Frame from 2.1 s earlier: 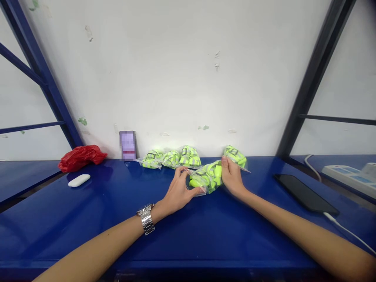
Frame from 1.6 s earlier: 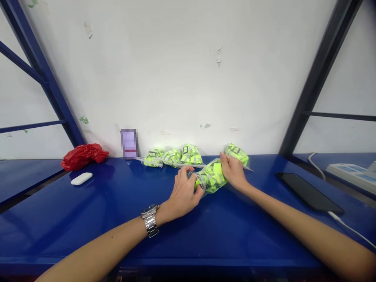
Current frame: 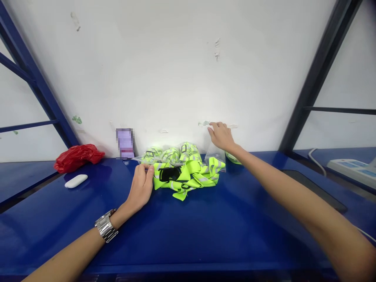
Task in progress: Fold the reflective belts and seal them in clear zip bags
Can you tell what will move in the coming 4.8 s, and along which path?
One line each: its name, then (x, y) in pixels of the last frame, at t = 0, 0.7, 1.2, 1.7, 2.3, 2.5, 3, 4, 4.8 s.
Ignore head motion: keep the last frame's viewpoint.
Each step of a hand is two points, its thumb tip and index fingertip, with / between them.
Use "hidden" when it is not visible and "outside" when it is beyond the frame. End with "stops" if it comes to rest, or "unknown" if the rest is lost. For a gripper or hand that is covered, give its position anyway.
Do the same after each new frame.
neon yellow reflective belt: (187, 176) (180, 176) (191, 145) (188, 139) (190, 160) (205, 167) (199, 173) (197, 172) (198, 176)
clear zip bag: (216, 153) (238, 161) stops
left hand: (153, 168)/(153, 170) (173, 151)/(171, 155) (197, 165)/(191, 148) (169, 132)/(173, 129) (169, 145)/(184, 138) (202, 181)/(203, 163) (198, 201)/(194, 183) (192, 194)/(188, 174) (197, 205)/(199, 178)
right hand: (209, 130)/(209, 128) (194, 171)/(198, 161) (186, 122)/(184, 112) (209, 150)/(197, 133) (202, 194)/(193, 177) (201, 192)/(195, 174) (202, 199)/(195, 180) (214, 184)/(215, 187) (210, 191)/(198, 181)

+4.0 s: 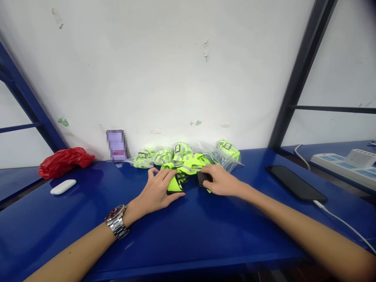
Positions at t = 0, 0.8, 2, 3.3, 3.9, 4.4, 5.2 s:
neon yellow reflective belt: (188, 171) (189, 175) (189, 173) (188, 168) (194, 170) stops
left hand: (184, 193)/(179, 174) (188, 203)/(190, 177) (199, 199)/(201, 197) (175, 169)/(173, 163) (181, 186)/(186, 178) (178, 185)/(183, 182) (186, 199)/(184, 200)
right hand: (206, 182)/(206, 185) (201, 189)/(189, 180) (194, 185)/(192, 167) (178, 206)/(172, 198) (200, 174)/(204, 180) (193, 182)/(204, 189) (180, 206)/(182, 185)

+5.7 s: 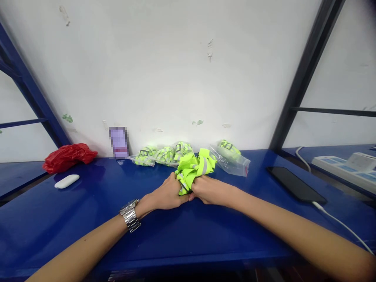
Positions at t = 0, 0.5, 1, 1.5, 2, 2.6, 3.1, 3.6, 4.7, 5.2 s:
neon yellow reflective belt: (194, 169) (194, 172) (195, 173) (193, 171) (194, 170) (177, 174) (175, 174) (184, 183) (184, 177) (182, 195)
left hand: (194, 196)/(190, 189) (181, 184)/(180, 184) (189, 190)/(187, 194) (183, 191)/(181, 200) (189, 202)/(186, 197) (190, 207)/(189, 184) (184, 199)/(185, 189) (181, 187)/(179, 195) (182, 196)/(185, 185) (179, 181)/(168, 193)
right hand: (196, 192)/(195, 194) (194, 184)/(199, 190) (198, 177)/(206, 180) (185, 205)/(186, 191) (189, 199)/(187, 193) (189, 205)/(182, 191) (192, 196)/(186, 189) (187, 185)/(195, 192) (186, 198)/(187, 190) (184, 178)/(191, 189)

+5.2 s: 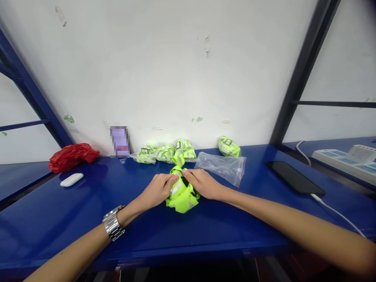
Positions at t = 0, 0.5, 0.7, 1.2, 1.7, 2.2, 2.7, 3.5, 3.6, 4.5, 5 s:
neon yellow reflective belt: (182, 190) (182, 191) (181, 189) (183, 182) (183, 181) (182, 180) (187, 179) (183, 190) (183, 188) (176, 180) (184, 178)
left hand: (179, 177)/(169, 188) (183, 174)/(177, 186) (182, 173)/(180, 182) (180, 204)/(188, 183) (181, 195)/(184, 174) (182, 195)/(184, 173) (182, 193)/(184, 176) (185, 181)/(177, 190) (182, 177)/(175, 187) (178, 163)/(181, 164) (184, 190)/(191, 168)
right hand: (183, 173)/(190, 184) (183, 204)/(179, 182) (182, 197)/(179, 184) (185, 183)/(182, 181) (184, 202)/(181, 170) (183, 197)/(180, 176) (187, 191)/(183, 173) (183, 184)/(195, 186) (181, 180)/(197, 183) (180, 189)/(182, 175) (183, 184)/(190, 182)

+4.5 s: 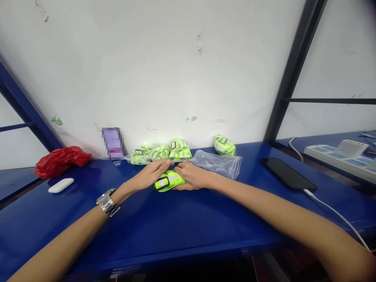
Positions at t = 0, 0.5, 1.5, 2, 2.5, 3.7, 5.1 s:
neon yellow reflective belt: (170, 181) (178, 180) (182, 176) (182, 174) (186, 171) (183, 161) (189, 167)
left hand: (171, 164)/(175, 165) (178, 192)/(184, 169) (179, 191)/(181, 155) (175, 167)/(177, 153) (186, 166)/(184, 151) (182, 144)/(176, 151) unknown
right hand: (174, 190)/(176, 176) (177, 185)/(185, 183) (177, 171)/(177, 170) (177, 169)/(178, 169) unknown

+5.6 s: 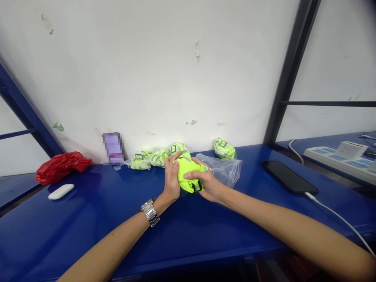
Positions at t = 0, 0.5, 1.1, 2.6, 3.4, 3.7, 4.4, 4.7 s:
neon yellow reflective belt: (190, 173) (198, 155) (226, 138) (195, 176) (195, 184) (196, 178) (194, 183) (192, 181)
clear zip bag: (222, 170) (222, 170) (220, 190) (152, 172) (165, 170) (160, 174) (161, 177) (156, 178)
right hand: (186, 177)/(189, 165) (196, 161)/(197, 148) (222, 136)/(227, 129) (191, 184)/(189, 176) (188, 184)/(191, 181) (191, 170)/(190, 168) (185, 178)/(193, 179) (193, 189)/(184, 177)

